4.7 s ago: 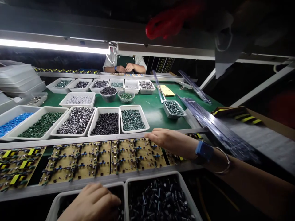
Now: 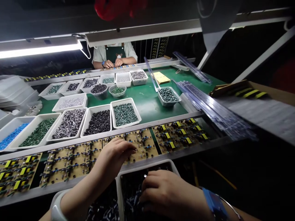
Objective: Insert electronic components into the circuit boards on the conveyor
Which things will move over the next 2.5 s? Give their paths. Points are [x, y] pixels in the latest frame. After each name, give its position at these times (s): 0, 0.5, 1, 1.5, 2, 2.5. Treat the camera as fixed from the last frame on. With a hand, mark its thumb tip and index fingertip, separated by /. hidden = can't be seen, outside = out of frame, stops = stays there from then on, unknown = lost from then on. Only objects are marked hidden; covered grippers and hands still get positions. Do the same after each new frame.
left hand: [134, 150]/[135, 150] [140, 147]/[141, 148] [140, 147]/[139, 150] [140, 148]/[138, 152] [122, 161]/[128, 156] unknown
right hand: [142, 211]/[140, 201] [141, 202]/[141, 194] [141, 198]/[140, 194] [144, 209]/[145, 198] [141, 203]/[147, 194] [140, 192]/[141, 189]

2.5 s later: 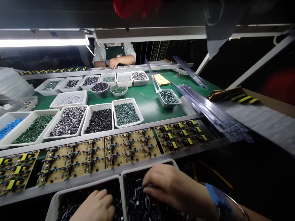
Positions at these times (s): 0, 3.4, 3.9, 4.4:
white tray of large black capacitors: [147, 200] [188, 172] [158, 127] [140, 102]
white tray of black capacitors: [85, 206] hidden hidden [100, 196]
right hand: [145, 192]/[145, 189] [225, 173]/[224, 180] unknown

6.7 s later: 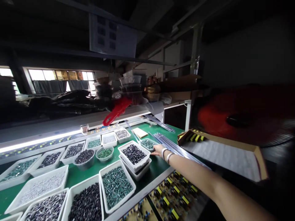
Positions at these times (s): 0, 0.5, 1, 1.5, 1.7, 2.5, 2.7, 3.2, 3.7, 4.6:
right hand: [150, 139]/[150, 141] [166, 144]/[164, 149] unknown

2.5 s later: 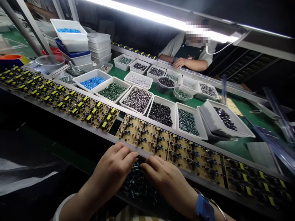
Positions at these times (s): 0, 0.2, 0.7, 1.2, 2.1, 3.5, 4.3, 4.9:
left hand: [134, 158]/[138, 155] [135, 160]/[139, 157] [150, 177]/[147, 179] [151, 185]/[149, 185] [132, 160]/[143, 148] [127, 141]/[134, 139] [148, 177]/[147, 182] [151, 176]/[146, 174]
right hand: [146, 170]/[144, 171] [150, 171]/[147, 171] [157, 161]/[153, 156] [152, 150]/[150, 147] [141, 179]/[141, 176] [154, 171]/[152, 170] [156, 140]/[153, 139] [152, 137]/[154, 140]

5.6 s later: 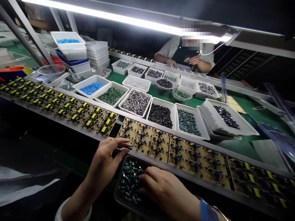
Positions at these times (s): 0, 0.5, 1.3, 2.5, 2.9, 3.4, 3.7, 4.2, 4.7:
left hand: [126, 148]/[129, 141] [130, 134]/[135, 135] [140, 147]/[146, 143] [139, 158]/[142, 158] [130, 147]/[133, 140] [133, 125]/[137, 127] [132, 124]/[138, 127] [134, 125]/[139, 126] [159, 186]/[157, 176]
right hand: [141, 188]/[143, 182] [144, 188]/[146, 184] [164, 155]/[156, 148] [153, 134]/[154, 134] [142, 174]/[146, 167] [141, 184]/[141, 183] [140, 184]/[141, 185] [148, 190]/[145, 189] [173, 173]/[170, 165]

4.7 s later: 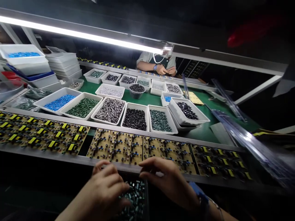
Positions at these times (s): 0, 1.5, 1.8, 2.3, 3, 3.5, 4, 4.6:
left hand: [129, 193]/[128, 182] [146, 188]/[145, 188] [134, 183]/[137, 181] [135, 187]/[141, 182] [144, 182]/[150, 172] [140, 140]/[140, 141] [143, 141]/[144, 142] [166, 201]/[163, 206]
right hand: [140, 175]/[139, 167] [161, 147]/[157, 145] [160, 147]/[155, 144] outside/[161, 209] [154, 215]/[154, 209] [155, 202]/[153, 201] [158, 200]/[153, 196] [170, 160]/[165, 155]

